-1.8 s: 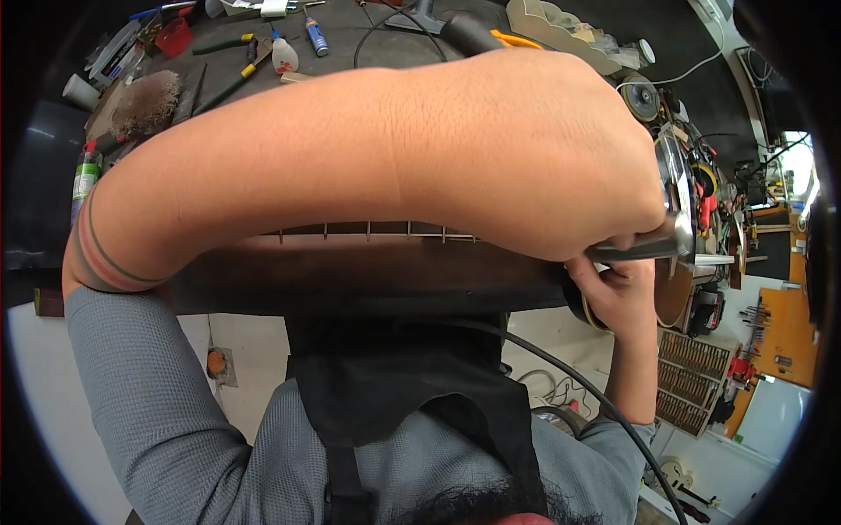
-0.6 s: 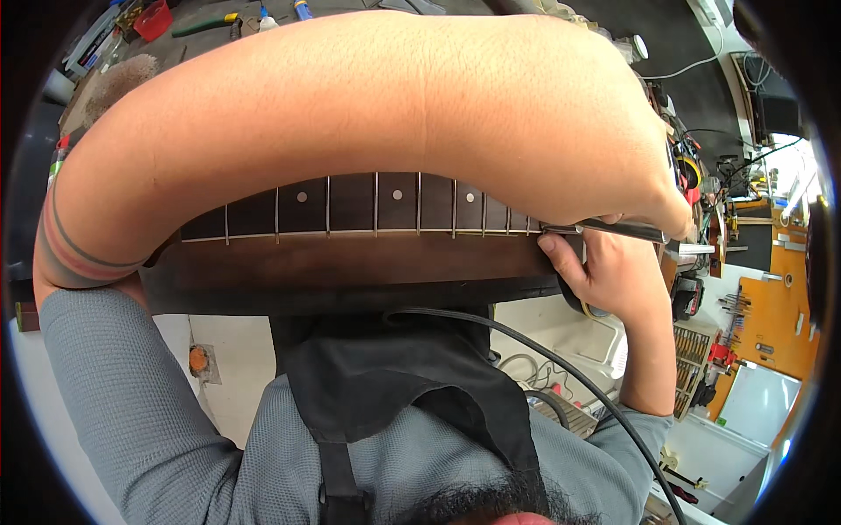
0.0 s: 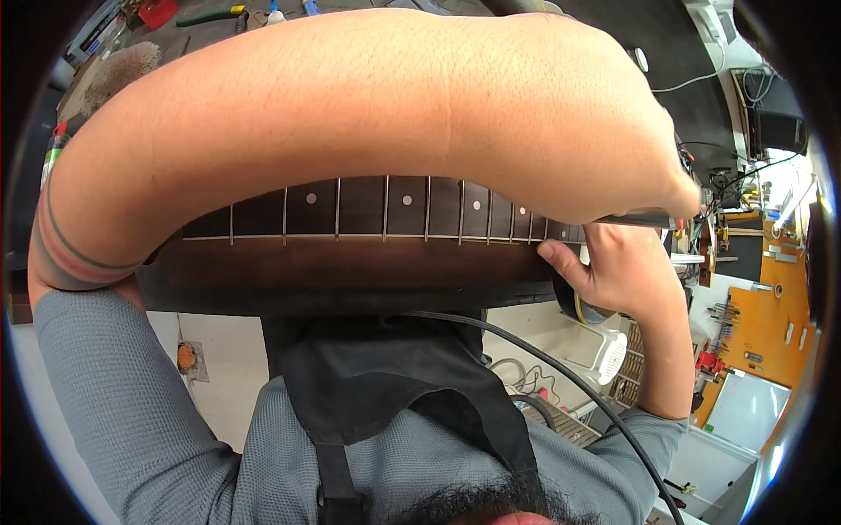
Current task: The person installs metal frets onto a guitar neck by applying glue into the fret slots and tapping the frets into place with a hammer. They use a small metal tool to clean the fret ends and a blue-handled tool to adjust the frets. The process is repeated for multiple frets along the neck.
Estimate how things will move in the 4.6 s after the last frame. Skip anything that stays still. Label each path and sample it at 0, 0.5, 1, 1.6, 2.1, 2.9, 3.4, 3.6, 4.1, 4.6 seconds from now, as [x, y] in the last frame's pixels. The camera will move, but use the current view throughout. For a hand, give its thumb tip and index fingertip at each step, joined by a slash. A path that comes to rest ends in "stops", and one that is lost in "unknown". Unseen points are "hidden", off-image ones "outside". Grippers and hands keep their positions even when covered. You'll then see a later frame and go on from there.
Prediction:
black-handled metal hammer: [644, 219] [644, 200] [647, 183] [656, 175] [633, 59] [336, 239] [297, 234] stops
blue-handled metal tool: hidden hidden hidden hidden [628, 186] [508, 221] [499, 216] [511, 240] stops
white glue bottle with blue tip: [275, 16] [275, 16] [275, 16] [275, 16] [275, 16] [275, 16] [275, 16] [271, 26] outside [526, 236]
left hand: [610, 200]/[657, 187] [589, 166]/[642, 177] [587, 156]/[635, 158] [584, 161]/[639, 144] [536, 140]/[601, 97] [302, 275]/[320, 245] [245, 43]/outside [264, 49]/[267, 11] outside [453, 239]/[458, 197]
right hand: [550, 247]/[569, 203] [552, 251]/[569, 200] [553, 256]/[569, 193] [556, 250]/[564, 174] [592, 237]/[618, 169] [511, 239]/[520, 228] [495, 253]/[496, 235] [478, 318]/[478, 317] [495, 333]/[495, 330] [462, 275]/[460, 256]

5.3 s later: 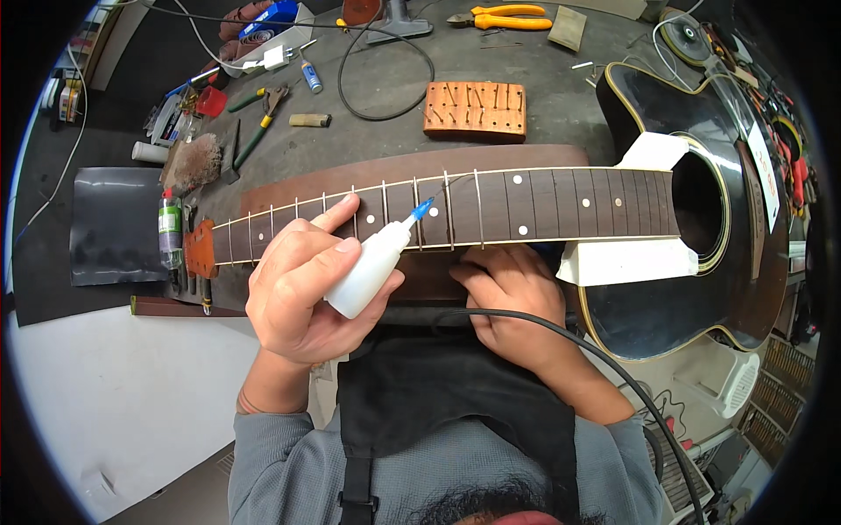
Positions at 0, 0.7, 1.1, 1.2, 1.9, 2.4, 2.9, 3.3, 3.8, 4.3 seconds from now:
white glue bottle with blue tip: [371, 266] [381, 270] [383, 272] [384, 273] [387, 283] [390, 298] [390, 314] [391, 325] [393, 334] [394, 340]
left hand: [401, 271]/[363, 239] [402, 273]/[380, 241] [404, 275]/[383, 244] [405, 277]/[384, 246] [405, 284]/[387, 258] [407, 297]/[389, 275] [411, 309]/[393, 294] [411, 317]/[394, 304] [411, 326]/[398, 316] [416, 331]/[397, 326]

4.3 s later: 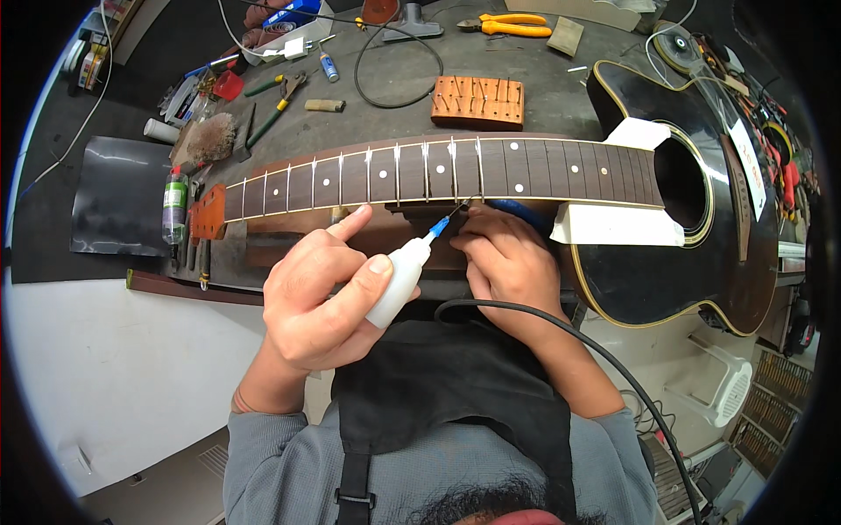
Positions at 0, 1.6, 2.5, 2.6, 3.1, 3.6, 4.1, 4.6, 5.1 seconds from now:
white glue bottle with blue tip: [399, 278] [344, 152] [355, 199] [353, 198] [371, 201] [378, 203] [379, 212] [377, 233] [380, 230]
left hand: [419, 284]/[405, 259] [351, 161]/[336, 120] [378, 226]/[344, 176] [378, 226]/[342, 175] [399, 226]/[360, 179] [405, 222]/[367, 180] [407, 232]/[369, 190] [406, 247]/[368, 206] [408, 246]/[371, 207]
right hand: [478, 259]/[463, 243] [472, 277]/[458, 250] [474, 272]/[456, 237] [473, 270]/[455, 234] [468, 273]/[453, 239] [468, 275]/[454, 241] [467, 272]/[454, 241] [469, 265]/[457, 236] [472, 265]/[456, 236]

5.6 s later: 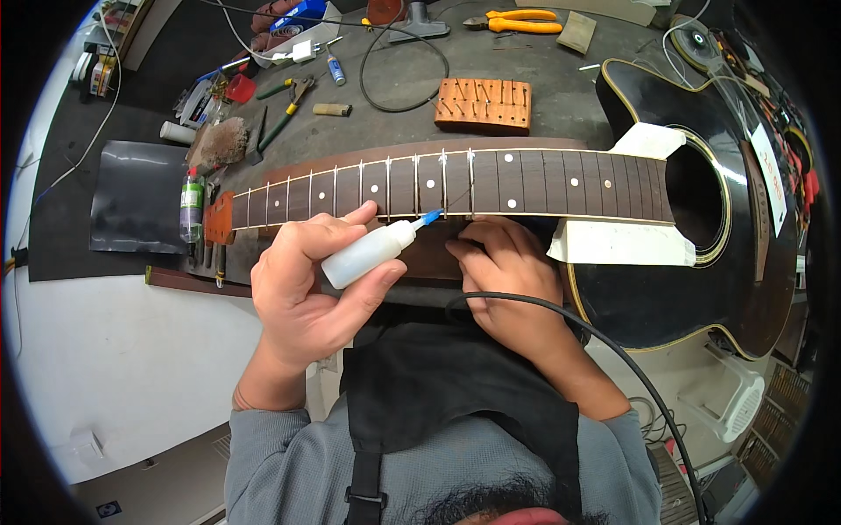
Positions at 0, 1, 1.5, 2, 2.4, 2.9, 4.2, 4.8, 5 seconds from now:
white glue bottle with blue tip: [369, 252] [369, 280] [349, 286] [354, 232] [361, 216] [366, 256] [332, 64] [366, 120] [365, 118]
left hand: [397, 266]/[360, 236] [392, 287]/[358, 264] [382, 295]/[341, 265] [382, 242]/[351, 211] [393, 230]/[362, 197] [397, 268]/[365, 238] [347, 79]/[359, 63] [372, 134]/[388, 115] [368, 133]/[386, 109]
right hand: [473, 274]/[458, 246] [473, 274]/[459, 242] [474, 271]/[459, 243] [477, 271]/[461, 245] [475, 270]/[459, 246] [476, 271]/[461, 246] [522, 94]/[513, 80] [484, 84]/[489, 76] [481, 77]/[486, 70]

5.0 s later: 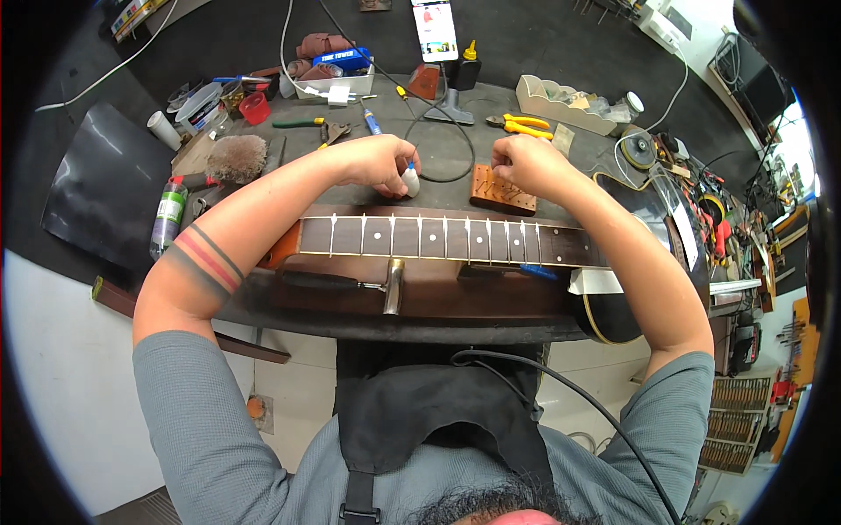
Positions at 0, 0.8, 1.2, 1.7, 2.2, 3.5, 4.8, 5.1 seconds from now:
adjustable wrench: [207, 290] [207, 290] [206, 256] [193, 337] [445, 339] [451, 344] [442, 347] [449, 349]
short metal fret wire: hidden [549, 230] [520, 266] [491, 284] [483, 326] [480, 332] [475, 334] [519, 317]
left hand: [401, 194]/[415, 176] [187, 180]/[186, 175] [216, 259]/[204, 258] [181, 310]/[191, 287] [447, 354]/[443, 339] [447, 354]/[454, 334] [435, 358]/[444, 339] [454, 360]/[451, 353]
right hand: [502, 169]/[503, 163] [562, 235]/[552, 225] [532, 270]/[519, 257] [496, 293]/[497, 285] [497, 333]/[499, 325] [493, 336]/[493, 331] [493, 332]/[495, 327] [537, 313]/[532, 308]

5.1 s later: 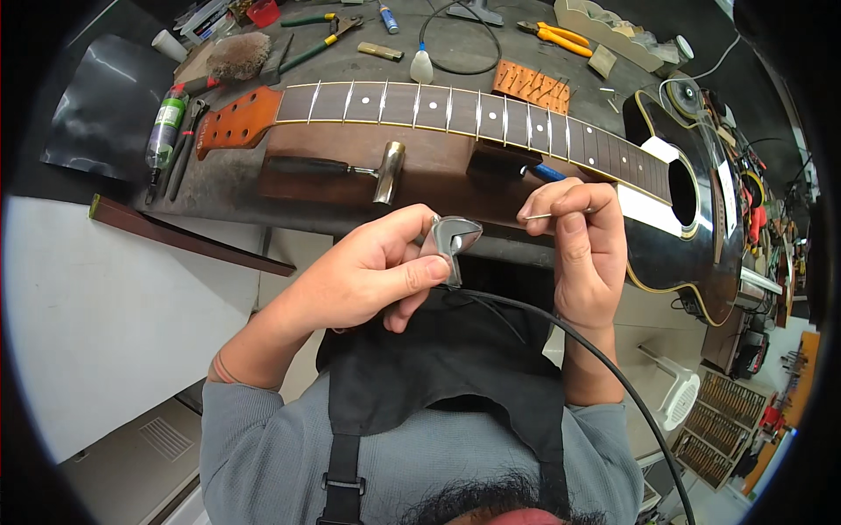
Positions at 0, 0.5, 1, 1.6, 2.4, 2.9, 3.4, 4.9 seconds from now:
adjustable wrench: [444, 248] [463, 254] [459, 255] [461, 249] [462, 254] stops
short metal fret wire: [537, 217] [516, 233] [509, 236] [512, 230] [512, 237] [509, 236] [508, 239] [504, 241]
left hand: [448, 262]/[447, 256] [467, 274]/[461, 265] [464, 274]/[463, 264] [456, 263]/[470, 248] [458, 268]/[469, 254] [452, 270]/[464, 253] [456, 273]/[464, 258] [465, 269]/[467, 264]
right hand: [560, 215]/[554, 207] [542, 229]/[540, 229] [533, 233]/[530, 232] [510, 235]/[529, 228] [510, 239]/[534, 238] [508, 242]/[531, 237] [508, 246]/[530, 240] [508, 247]/[530, 244]

